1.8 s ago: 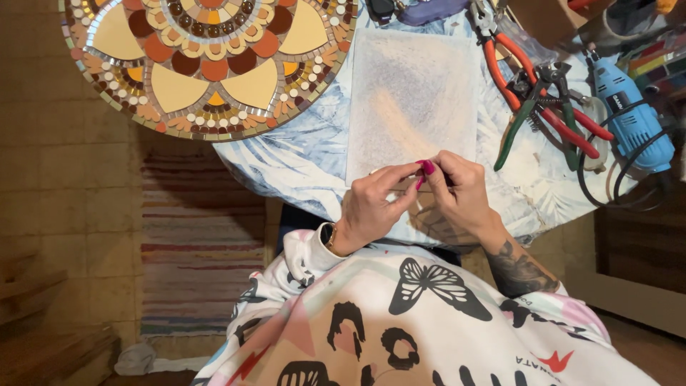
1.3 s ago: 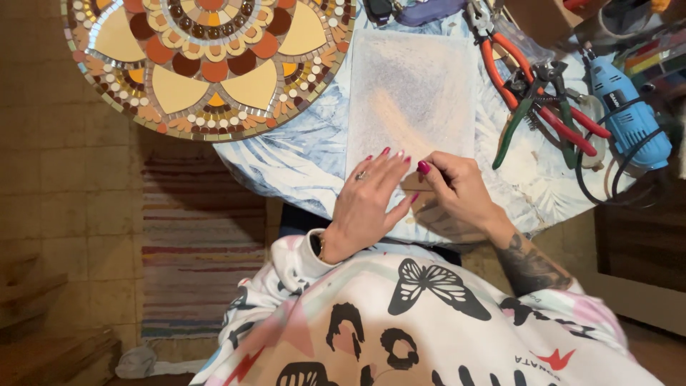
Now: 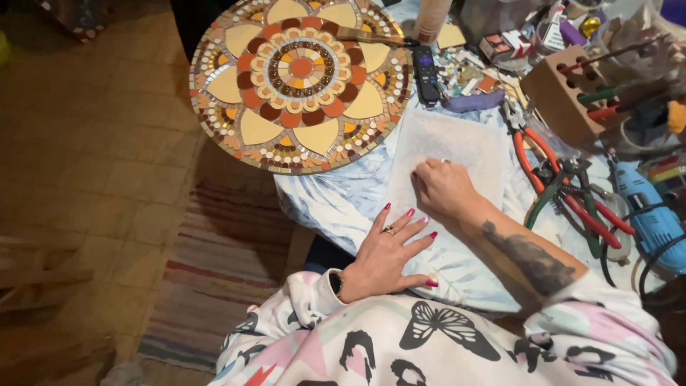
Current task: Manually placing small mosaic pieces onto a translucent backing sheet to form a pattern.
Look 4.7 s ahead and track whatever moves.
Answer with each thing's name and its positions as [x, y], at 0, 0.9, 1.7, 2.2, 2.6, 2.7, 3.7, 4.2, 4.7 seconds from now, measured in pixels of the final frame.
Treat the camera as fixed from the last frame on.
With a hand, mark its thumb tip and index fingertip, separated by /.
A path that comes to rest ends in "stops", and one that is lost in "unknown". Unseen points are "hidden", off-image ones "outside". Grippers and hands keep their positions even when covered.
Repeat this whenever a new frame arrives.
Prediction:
left hand: [427, 282]/[430, 237] [425, 279]/[425, 232] [425, 286]/[428, 238] [422, 281]/[427, 236] [426, 282]/[429, 236] [425, 282]/[428, 236] [426, 282]/[428, 234] [430, 224]/[435, 184] [424, 216]/[433, 189]
right hand: [418, 180]/[425, 182] [444, 222]/[447, 221] [443, 217]/[448, 217] [440, 211]/[442, 209] [419, 183]/[424, 185] [416, 172]/[425, 176] [460, 226]/[461, 221] [438, 201]/[429, 203] [437, 201]/[427, 207]

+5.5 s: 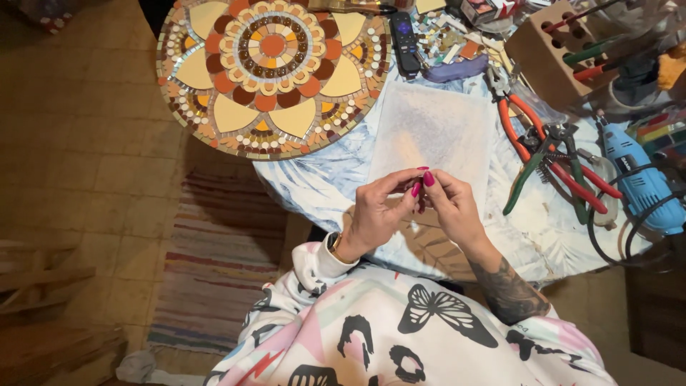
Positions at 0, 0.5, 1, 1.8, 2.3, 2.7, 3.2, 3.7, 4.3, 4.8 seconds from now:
left hand: [415, 191]/[419, 168] [412, 196]/[419, 171] [415, 201]/[418, 174] [411, 240]/[411, 205] [409, 244]/[411, 206] [409, 247]/[411, 206] [411, 234]/[408, 195] [415, 195]/[425, 166] [424, 214]/[426, 179] [421, 230]/[419, 195]
right hand: [429, 179]/[412, 180] [427, 179]/[415, 185] [427, 182]/[415, 188] [426, 189]/[432, 188] [427, 189]/[434, 189] [400, 159]/[409, 159] [451, 203]/[452, 198] [429, 178]/[419, 182] [450, 190]/[451, 187] [410, 143]/[420, 145]

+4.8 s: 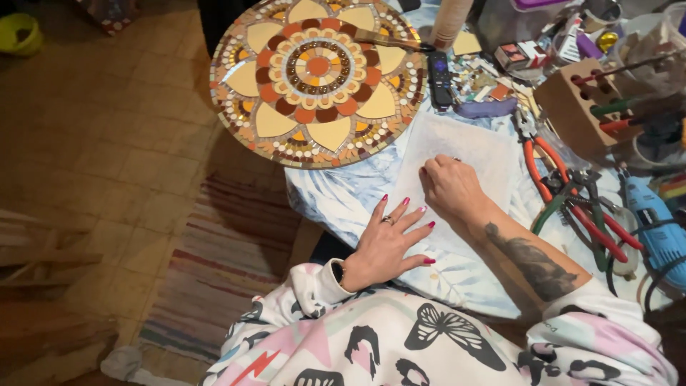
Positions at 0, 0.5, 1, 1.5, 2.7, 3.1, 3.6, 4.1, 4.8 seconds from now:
left hand: [427, 262]/[427, 228] [428, 266]/[427, 226] [428, 264]/[428, 224] [428, 266]/[427, 226] [437, 206]/[448, 182] [432, 207]/[444, 183] [437, 214]/[443, 189] [426, 252]/[429, 223] [428, 260]/[430, 223]
right hand: [423, 178]/[433, 182] [444, 217]/[450, 217] [446, 221]/[453, 223] [423, 186]/[430, 188] [450, 196]/[437, 200] [450, 197]/[437, 200] [449, 203]/[439, 209] [444, 210]/[452, 213] [452, 216]/[456, 215]

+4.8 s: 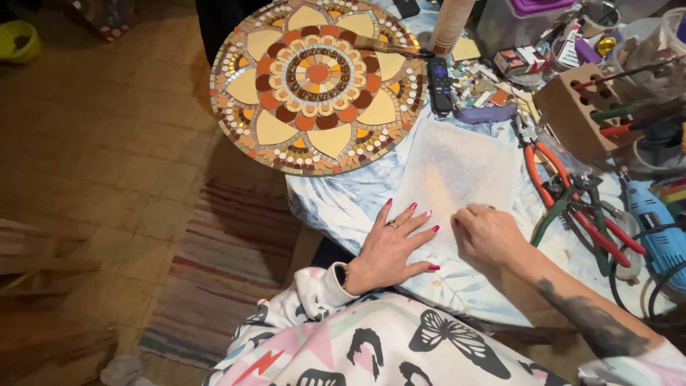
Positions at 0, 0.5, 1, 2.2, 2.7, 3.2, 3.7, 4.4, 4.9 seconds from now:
left hand: [432, 269]/[434, 232] [432, 269]/[433, 231] [430, 271]/[433, 232] [430, 271]/[433, 232] [428, 271]/[432, 232] [427, 271]/[432, 232] [427, 271]/[431, 233] [441, 204]/[440, 181] [435, 207]/[437, 187]
right hand: [455, 225]/[460, 224] [446, 218]/[453, 218] [425, 180]/[431, 182] [456, 226]/[455, 222] [451, 222]/[453, 220] [452, 227]/[462, 227] [430, 201]/[442, 203] [446, 190]/[440, 199] [441, 200]/[436, 206]

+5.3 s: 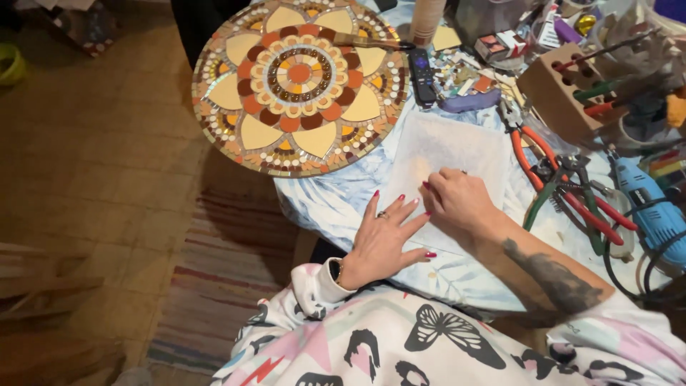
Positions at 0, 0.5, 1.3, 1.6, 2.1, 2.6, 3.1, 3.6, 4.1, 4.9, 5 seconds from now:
left hand: [430, 255]/[426, 215] [428, 262]/[425, 218] [427, 262]/[423, 219] [427, 262]/[423, 219] [428, 264]/[425, 221] [426, 264]/[422, 220] [427, 266]/[422, 220] [428, 240]/[422, 202] [428, 210]/[433, 179] [425, 263]/[426, 228] [427, 266]/[427, 231]
right hand: [425, 189]/[433, 190] [446, 223]/[453, 223] [448, 219]/[451, 219] [421, 184]/[428, 187] [450, 223]/[454, 221] [424, 201]/[431, 200] [415, 180]/[423, 182] [460, 228]/[459, 223] [439, 195]/[431, 200] [442, 215]/[451, 219] [431, 205]/[439, 208]

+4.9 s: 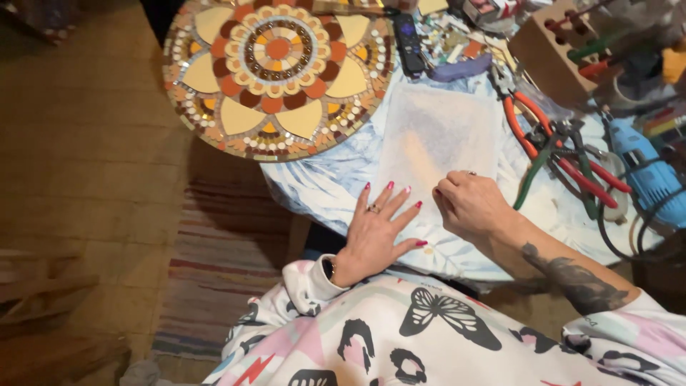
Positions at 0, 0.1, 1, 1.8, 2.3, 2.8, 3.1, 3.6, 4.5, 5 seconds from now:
small mosaic tile piece: hidden hidden hidden [430, 199] [422, 198] [418, 200] [416, 206] [414, 208] [422, 209] [416, 208]
left hand: [418, 243]/[418, 208] [421, 246]/[419, 211] [418, 253]/[414, 212] [415, 215]/[418, 180] [411, 209]/[420, 184] [420, 214]/[419, 186] [408, 213]/[415, 195] stops
right hand: [434, 192]/[443, 196] [422, 183]/[430, 186] [401, 159]/[411, 161] [434, 193]/[433, 203] [428, 197]/[421, 203] [425, 206]/[410, 205] [418, 214]/[410, 213] [422, 209]/[408, 209] [430, 210]/[408, 212] [424, 213]/[413, 210]

